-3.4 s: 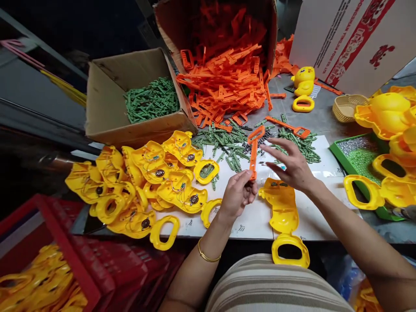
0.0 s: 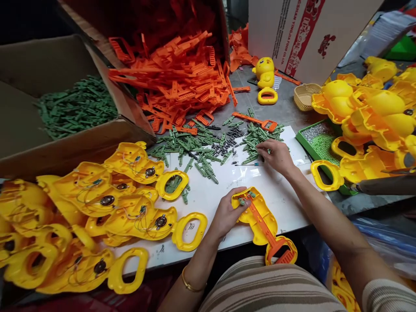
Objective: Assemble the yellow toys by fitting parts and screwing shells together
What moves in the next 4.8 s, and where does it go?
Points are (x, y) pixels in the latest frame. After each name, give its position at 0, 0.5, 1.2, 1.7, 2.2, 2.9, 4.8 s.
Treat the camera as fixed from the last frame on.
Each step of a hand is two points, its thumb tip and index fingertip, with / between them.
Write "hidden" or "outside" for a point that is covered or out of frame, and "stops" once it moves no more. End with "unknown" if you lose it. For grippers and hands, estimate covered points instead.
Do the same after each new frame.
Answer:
yellow toy shell half: (260, 221) (256, 216) (254, 218) (253, 221) (252, 223) (252, 226) hidden
orange trigger lever: (266, 230) (263, 225) (260, 225) (256, 221) (253, 221) (279, 260) hidden
small black spring: hidden hidden (251, 209) (246, 209) (244, 209) (240, 212) hidden
left hand: (254, 199)/(248, 189) (246, 197)/(241, 185) (243, 200)/(236, 190) (242, 203)/(236, 191) (244, 210)/(236, 197) (249, 220)/(238, 203) unknown
right hand: (257, 149)/(253, 147) (233, 160)/(231, 162) (251, 212)/(250, 209) (247, 212)/(246, 210) (247, 214)/(243, 211) (243, 215)/(239, 216) (167, 231)/(176, 230)

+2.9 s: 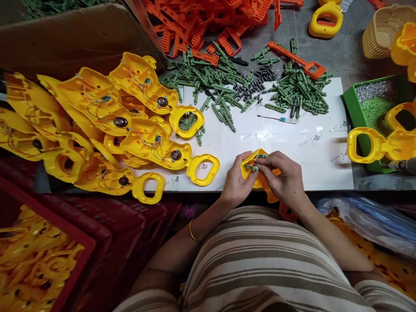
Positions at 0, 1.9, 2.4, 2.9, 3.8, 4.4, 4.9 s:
yellow toy shell half: (261, 178) hidden hidden (158, 196) (244, 168) (252, 170) (254, 179)
orange trigger lever: (285, 208) hidden hidden (173, 205) (250, 182) (260, 182) (282, 206)
yellow shell half with wired speaker: (164, 151) (163, 147) (172, 150) (185, 155) (300, 165) (297, 155) (259, 161)
right hand: (258, 164)/(253, 165) (177, 164)/(185, 166) (188, 145)/(185, 139) (189, 161)/(190, 150) (308, 163)/(289, 163) (306, 150)/(286, 140) (261, 169)/(270, 137)

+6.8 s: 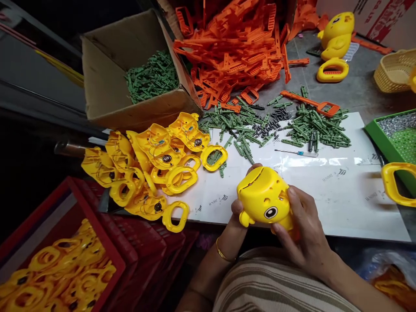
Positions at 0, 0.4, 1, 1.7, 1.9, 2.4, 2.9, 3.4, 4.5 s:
yellow toy shell half: (263, 205) (260, 205) (263, 201) (267, 195) (271, 204) (269, 207) (269, 209) (274, 213) (298, 222)
orange trigger lever: hidden hidden hidden hidden (292, 239) (289, 246) (290, 248) (293, 253) (307, 255)
yellow shell half with wired speaker: (272, 205) (269, 205) (269, 197) (268, 190) (272, 200) (270, 203) (271, 205) (276, 210) (301, 226)
thin screwdriver with blue band: (295, 153) (295, 153) (295, 153) (295, 153) (295, 153) (300, 174) (287, 180) (289, 179) (309, 155)
left hand: (241, 204)/(261, 165) (239, 209)/(257, 163) (239, 195)/(261, 165) (257, 180)/(255, 162) (255, 181)/(258, 167) (255, 185)/(258, 169) (257, 184)/(258, 170) (262, 190)/(266, 177) (301, 211)/(291, 181)
right hand: (277, 224)/(289, 192) (274, 220)/(282, 186) (270, 216)/(282, 181) (263, 208)/(270, 175) (287, 176)/(288, 156) (299, 174)/(290, 166) (309, 186)/(288, 178) (307, 180)/(294, 183) (313, 189)/(286, 180)

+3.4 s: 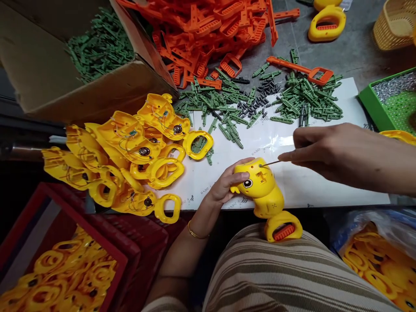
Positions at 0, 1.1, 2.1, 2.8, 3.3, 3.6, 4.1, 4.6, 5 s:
yellow toy shell half: (265, 196) (291, 205) (285, 192) (262, 152) (287, 141) (271, 171) (295, 209) (309, 213) (286, 184)
orange trigger lever: (283, 231) (299, 236) (283, 232) (276, 198) (291, 187) (282, 215) (292, 219) (302, 223) (311, 227)
yellow shell half with wired speaker: (266, 192) (295, 209) (289, 190) (264, 150) (288, 141) (273, 168) (296, 220) (311, 224) (286, 181)
thin screwdriver with blue band: (278, 161) (297, 132) stops
left hand: (250, 175)/(255, 160) (290, 194)/(280, 163) (304, 203)/(293, 193) (271, 174)/(272, 175) (281, 179)/(274, 175) (231, 150)/(236, 169) (252, 203)/(259, 173) (296, 216)/(278, 178) (253, 158)/(250, 141)
right hand: (296, 161)/(282, 165) (303, 169)/(275, 161) (317, 146)/(276, 148) (277, 171)/(279, 186) (305, 158)/(289, 175) (292, 181)/(289, 198) (288, 217)/(272, 168) (298, 214)/(282, 174) (300, 184)/(285, 184)

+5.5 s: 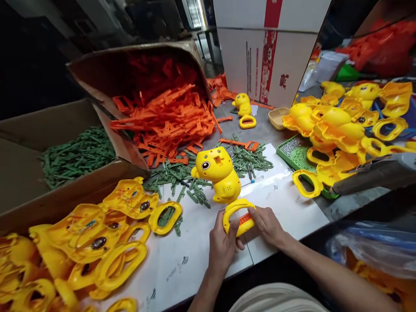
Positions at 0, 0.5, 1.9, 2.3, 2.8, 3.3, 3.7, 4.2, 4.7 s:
yellow toy shell half: (224, 180) (237, 115) (233, 121) stops
orange trigger lever: (243, 220) (240, 133) hidden (237, 133) stops
yellow shell half with wired speaker: (224, 178) (237, 113) (230, 122) stops
yellow toy shell half: hidden hidden (209, 123) (215, 228) (249, 239) (238, 235) (237, 239) stops
small green plastic pin: hidden hidden hidden hidden hidden hidden (204, 202) (226, 202) (217, 203)
small green plastic pin: hidden hidden hidden hidden hidden (219, 167) (233, 184) (242, 192) (244, 200)
left hand: (236, 214)/(237, 217) (231, 193)/(235, 192) (216, 221)/(212, 196) (171, 237)/(191, 225) (232, 206)/(235, 202) (229, 201)/(233, 195) (205, 207)/(210, 202) (228, 204)/(230, 198) (221, 205)/(219, 203)
right hand: (248, 207)/(250, 223) (240, 127)/(243, 139) (234, 129)/(227, 120) outside/(168, 252) (221, 183)/(215, 182) (216, 174)/(215, 170) (231, 180)/(233, 176) (241, 190)/(243, 187) (241, 201)/(240, 203)

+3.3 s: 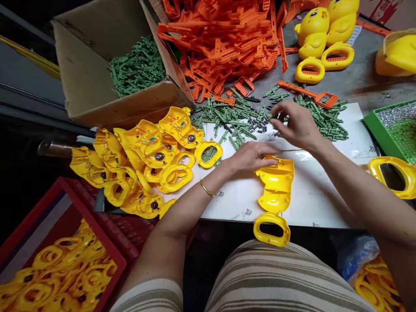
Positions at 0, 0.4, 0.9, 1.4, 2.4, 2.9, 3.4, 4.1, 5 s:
small green plastic pin: hidden (244, 151) (273, 159) (263, 157) (265, 157) (265, 160) (267, 164) (266, 168) (262, 168)
small green plastic pin: (276, 115) (294, 141) (302, 155) (297, 164) (283, 165) (282, 165) (279, 164) (278, 165) (273, 166)
left hand: (274, 159)/(280, 155) (243, 156)/(249, 153) (274, 162)/(276, 157) (266, 161)/(263, 158) (269, 160)/(267, 157) (266, 162)/(268, 158) (264, 167)/(270, 164) (267, 171)/(268, 167) (263, 181)/(258, 160)
right hand: (268, 123)/(267, 118) (296, 135)/(295, 132) (301, 152)/(301, 150) (293, 164)/(288, 166) (281, 166)/(279, 165) (279, 167)/(274, 166) (277, 167)/(274, 167) (274, 170)/(277, 170) (247, 90)/(241, 86)

